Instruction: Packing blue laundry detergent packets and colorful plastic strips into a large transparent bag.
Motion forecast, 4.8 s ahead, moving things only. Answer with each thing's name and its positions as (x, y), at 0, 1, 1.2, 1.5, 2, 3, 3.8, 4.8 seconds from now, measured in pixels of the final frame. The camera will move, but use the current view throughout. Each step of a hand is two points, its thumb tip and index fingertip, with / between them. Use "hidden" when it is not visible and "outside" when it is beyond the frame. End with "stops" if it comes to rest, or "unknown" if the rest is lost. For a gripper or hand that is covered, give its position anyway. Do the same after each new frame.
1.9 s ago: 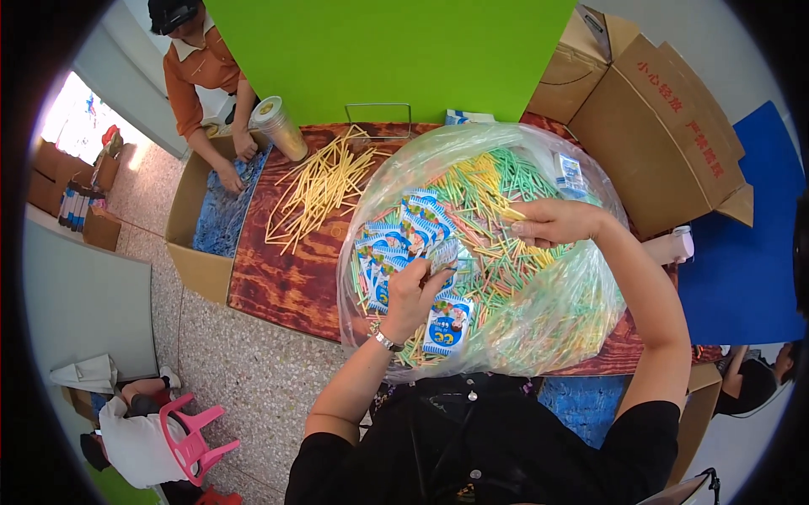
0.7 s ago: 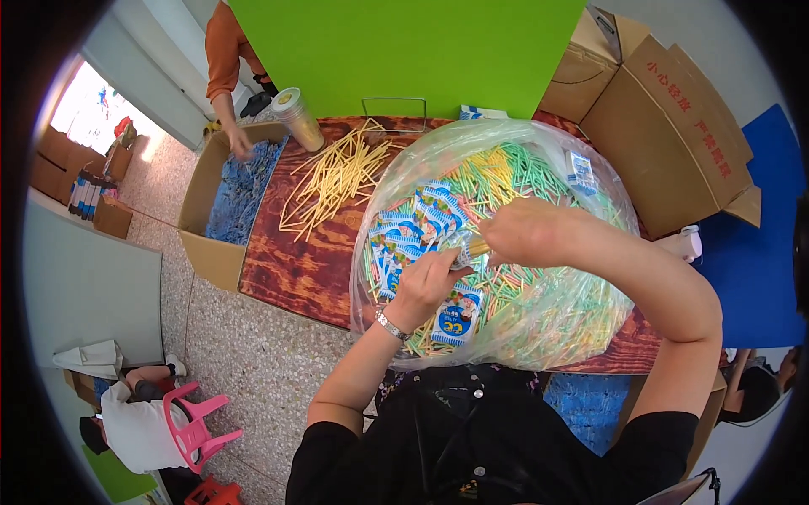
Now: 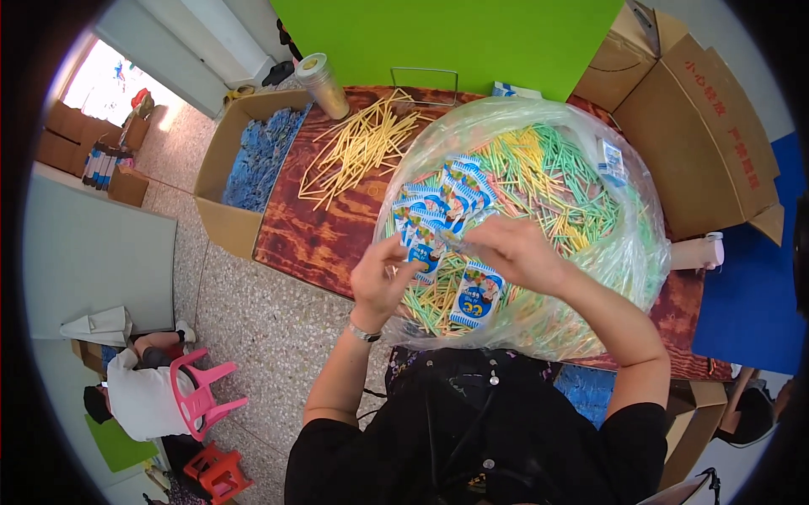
blue printed packet: hidden (497, 285) (491, 267) (499, 268) (492, 259) (494, 256) (497, 257) (490, 247)
left hand: (422, 265)/(411, 242) (463, 272)/(461, 257) (485, 278)/(478, 277) (495, 273)/(480, 272) (487, 271)/(470, 271) (485, 272)/(470, 270) (491, 276)/(474, 273) (481, 266)/(475, 259)
right hand: (477, 256)/(466, 246) (504, 268)/(507, 261) (506, 263)/(508, 252) (515, 263)/(512, 247) (566, 167)/(573, 156) (558, 185)/(562, 167) (571, 165)/(573, 172) (572, 191)/(571, 176)

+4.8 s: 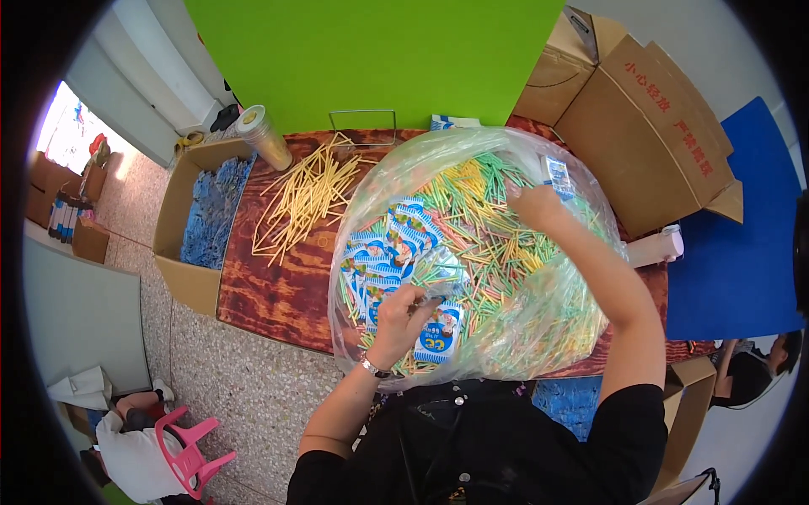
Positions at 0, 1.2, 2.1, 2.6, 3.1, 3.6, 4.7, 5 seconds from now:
blue printed packet: (441, 284) (426, 263) (395, 299) (394, 292) hidden hidden hidden hidden
blue printed packet: hidden hidden hidden (446, 312) (454, 282) stops
small bunch of colorful sticks: (512, 202) (433, 255) hidden hidden hidden hidden hidden hidden
left hand: (436, 303)/(428, 298) (432, 278)/(422, 269) (394, 318)/(390, 295) (435, 317)/(427, 301) (455, 298)/(436, 304) (447, 296)/(424, 301) (448, 306)/(427, 308) (450, 308)/(429, 309)
right hand: (518, 212)/(516, 197) (472, 260)/(455, 235) (436, 310)/(446, 289) (458, 302)/(457, 287) (471, 285)/(465, 270) (496, 228)/(497, 200) (506, 219)/(507, 213) (512, 212)/(516, 209)

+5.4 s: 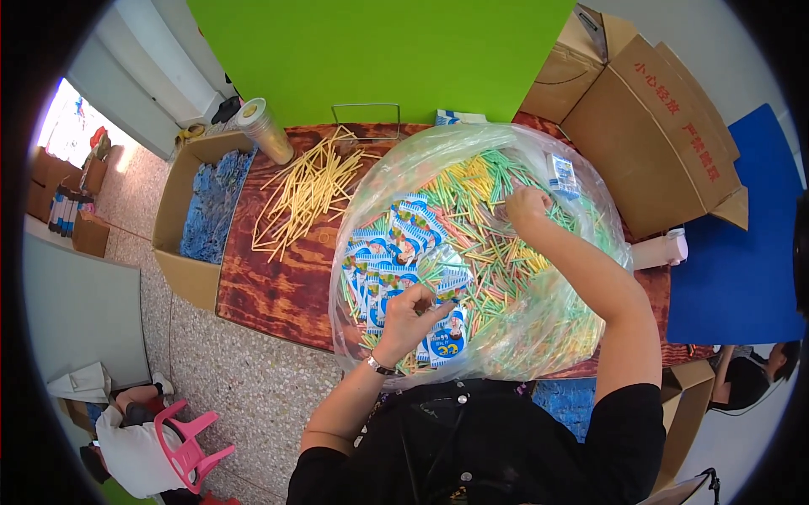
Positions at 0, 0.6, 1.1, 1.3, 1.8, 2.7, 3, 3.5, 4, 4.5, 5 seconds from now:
bunch of filled blue packets: (391, 250) (391, 250) (391, 250) (391, 250) (391, 250) (391, 250) (391, 250) (391, 250) (387, 268) stops
blue printed packet: (449, 283) (446, 275) (448, 268) (449, 268) (454, 273) (456, 273) (429, 293) (391, 302) hidden hidden hidden
small bunch of colorful sticks: (511, 207) (515, 206) (492, 253) (481, 258) (468, 266) (475, 263) hidden hidden hidden hidden hidden
left hand: (450, 306)/(430, 306) (435, 288)/(429, 283) (433, 283)/(429, 276) (435, 283)/(431, 278) (437, 284)/(437, 278) (447, 286)/(437, 252) (419, 303)/(416, 277) (375, 309)/(365, 294) (385, 305)/(346, 267) (386, 308)/(356, 264) (377, 309)/(348, 271)
right hand: (519, 212)/(524, 209) (528, 209)/(525, 198) (494, 269)/(496, 262) (491, 271)/(494, 259) (496, 277)/(504, 267) (472, 282)/(464, 234) (444, 294)/(428, 248) (401, 305)/(392, 271) (382, 266)/(379, 243) (403, 264)/(395, 250) (371, 255)/(358, 245)

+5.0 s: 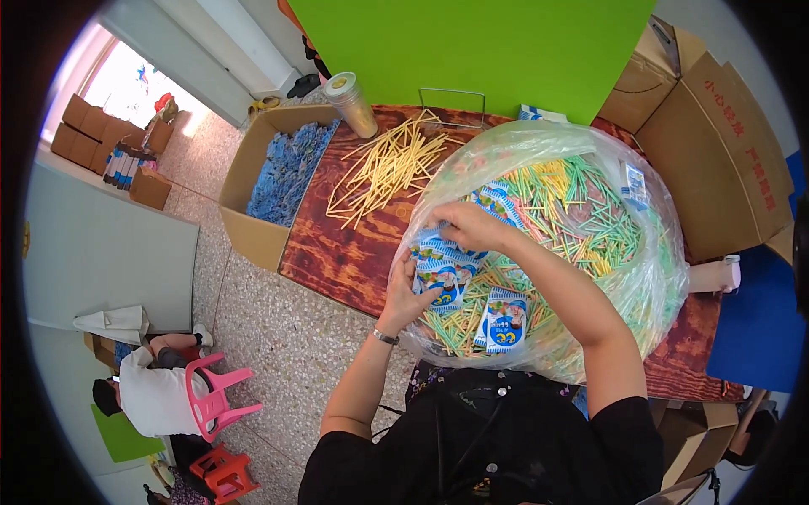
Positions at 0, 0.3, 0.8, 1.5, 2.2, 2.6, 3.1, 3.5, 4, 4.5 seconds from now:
bunch of filled blue packets: (455, 250) (453, 250) (477, 243) (465, 269) (492, 263) (495, 257) (488, 255) stops
left hand: (441, 289)/(418, 249) (436, 289)/(418, 250) (463, 271)/(456, 233) (459, 290)/(438, 241) (493, 285)/(466, 225) (493, 287)/(469, 225) (489, 287)/(461, 213) (486, 285)/(475, 236) (483, 284)/(471, 236) (488, 279)/(474, 230)
right hand: (444, 236)/(432, 225) (439, 230)/(433, 215) (498, 214)/(497, 197) (484, 253)/(471, 234) (512, 281)/(499, 230) (514, 279)/(511, 217) (515, 277)/(500, 224) (508, 280)/(518, 221) (524, 252)/(530, 229) (516, 248)/(522, 222)

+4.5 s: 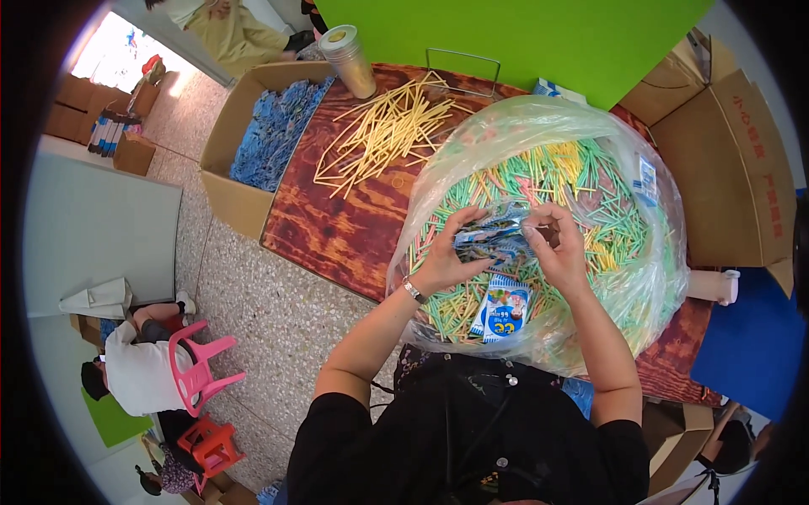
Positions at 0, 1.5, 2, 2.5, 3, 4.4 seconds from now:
large clear plastic bag of colorful sticks: (540, 235) (540, 235) (540, 235) (540, 235) (540, 235) (570, 249)
bunch of filled blue packets: (494, 236) (483, 230) (482, 227) (508, 248) (510, 248) (620, 472)
left hand: (490, 263)/(479, 209) (484, 259)/(473, 213) (485, 259)/(474, 213) (501, 279)/(476, 200) (510, 269)/(496, 208) (518, 168)/(514, 152)
right hand: (524, 234)/(533, 206) (523, 221)/(522, 184) (500, 216)/(496, 189) (524, 224)/(517, 208) (511, 283)/(507, 211) (618, 481)/(631, 478)

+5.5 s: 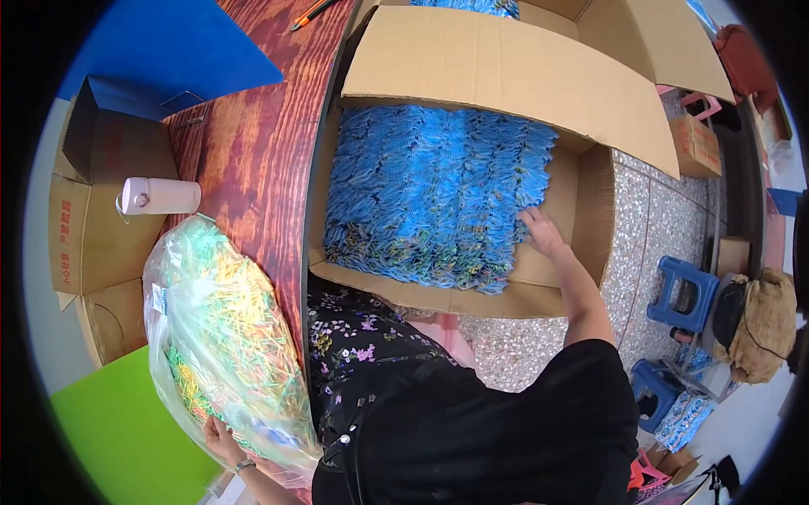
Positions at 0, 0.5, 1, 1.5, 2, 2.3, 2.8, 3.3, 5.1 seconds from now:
large clear plastic bag of colorful sticks: (227, 350) (227, 351) (232, 352) (225, 382) (236, 380) (235, 381) (239, 374) (237, 380) (229, 354)
stack of empty blue packets: (278, 426) (278, 426) (278, 426) (278, 426) (282, 421) (284, 418) (255, 414) (292, 469) (152, 411)
left hand: (215, 417)/(214, 415) (217, 414)/(215, 411) (226, 426)/(223, 422) (256, 470)/(247, 481) (280, 472)/(282, 467) (273, 471)/(274, 466) (300, 472)/(299, 465) (276, 465)/(275, 461) (271, 399)/(272, 397)
right hand: (529, 241)/(521, 218) (531, 234)/(541, 195) (537, 203)/(538, 200) (310, 287)/(295, 280) (289, 415)/(265, 408) (290, 409)/(263, 409) (261, 407)/(248, 403) (292, 460)/(281, 460) (138, 388)/(136, 405)

